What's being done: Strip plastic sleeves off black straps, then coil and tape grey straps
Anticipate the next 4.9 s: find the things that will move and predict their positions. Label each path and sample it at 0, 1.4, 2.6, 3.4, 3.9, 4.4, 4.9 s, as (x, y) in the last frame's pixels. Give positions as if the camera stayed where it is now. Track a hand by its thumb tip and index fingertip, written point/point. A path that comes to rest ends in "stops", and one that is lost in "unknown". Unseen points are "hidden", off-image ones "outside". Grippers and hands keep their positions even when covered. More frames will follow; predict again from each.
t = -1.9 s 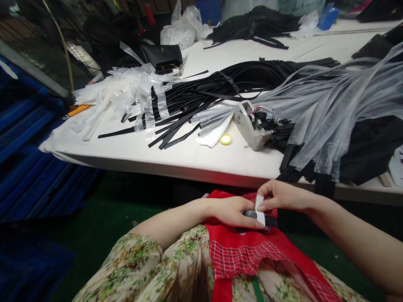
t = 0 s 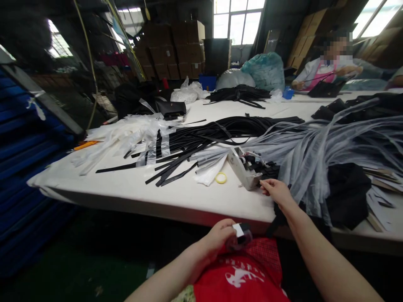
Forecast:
black strap in translucent grey sleeve: (241, 237) (239, 199) (352, 184) (347, 183) stops
grey tape dispenser: (243, 169) (243, 169) (243, 169) (243, 164) (249, 162) stops
white and brown paper strip: (238, 230) (236, 210) hidden hidden hidden hidden hidden
left hand: (237, 233)/(237, 233) (234, 212)/(238, 209) (228, 205)/(228, 193) (253, 183)/(237, 163) (249, 182)/(240, 165) (248, 205)/(239, 185) (244, 207)/(241, 194)
right hand: (259, 180)/(261, 184) (233, 214)/(231, 217) (338, 188)/(336, 186) (255, 181)/(253, 173) (259, 171)/(252, 163) (261, 171)/(253, 166) (258, 187)/(252, 175)

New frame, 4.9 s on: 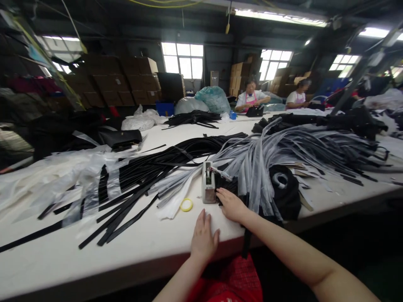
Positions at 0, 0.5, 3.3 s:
black strap in translucent grey sleeve: hidden (267, 184) (256, 293)
left hand: (215, 230)/(210, 216) (214, 231)/(210, 217) (255, 275)/(248, 299)
right hand: (223, 204)/(216, 193) (266, 184)/(269, 187) (259, 298)/(248, 291)

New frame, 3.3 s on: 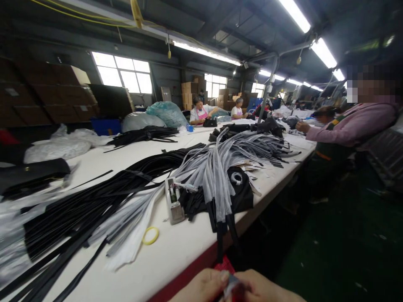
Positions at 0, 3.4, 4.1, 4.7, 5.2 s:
black strap in translucent grey sleeve: (232, 287) hidden hidden (224, 234) (210, 226)

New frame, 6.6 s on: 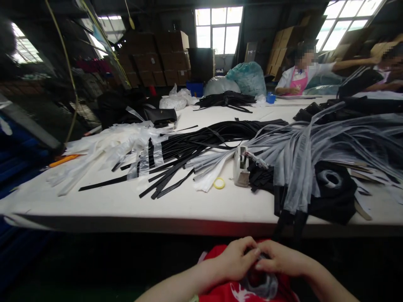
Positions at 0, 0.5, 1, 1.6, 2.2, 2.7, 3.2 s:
black strap in translucent grey sleeve: (261, 275) (268, 277) (191, 207) (193, 203) stops
left hand: (260, 254)/(260, 258) (267, 260)/(270, 262) (187, 193)/(191, 195) (187, 191)/(191, 193) stops
right hand: (256, 273)/(249, 271) (239, 191)/(241, 195) (219, 186)/(221, 180) (219, 189)/(223, 174) (219, 188)/(225, 175) (222, 193)/(223, 182) (235, 187)/(234, 188)

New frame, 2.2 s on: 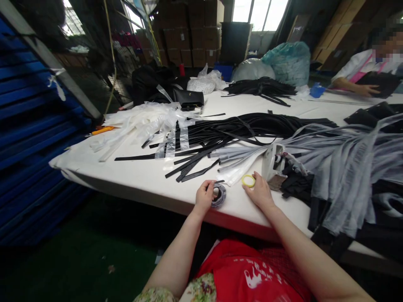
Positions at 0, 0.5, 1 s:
right hand: (245, 184)/(254, 172) (250, 191)/(253, 180) (269, 189)/(266, 189)

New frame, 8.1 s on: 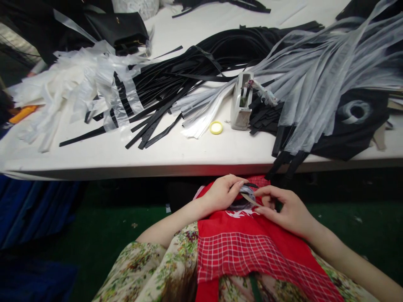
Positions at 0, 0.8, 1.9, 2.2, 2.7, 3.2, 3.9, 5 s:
black strap in translucent grey sleeve: (244, 196) (240, 196) (247, 202) (247, 204) (245, 202) (235, 191) hidden (227, 166)
white and brown paper strip: (251, 200) (242, 178) (242, 183) (249, 188) (248, 191) (240, 183) hidden (227, 161)
left hand: (243, 182)/(249, 183) (244, 187)/(245, 184) (250, 205)/(257, 194) (249, 200)/(251, 196) (248, 193)/(241, 187) (244, 189)/(241, 184) unknown
right hand: (256, 208)/(255, 198) (260, 194)/(252, 183) (254, 177)/(246, 184) (243, 183)/(247, 194) (249, 189)/(246, 191) (250, 195)/(235, 178) (244, 102)/(244, 108) (230, 168)/(236, 175)

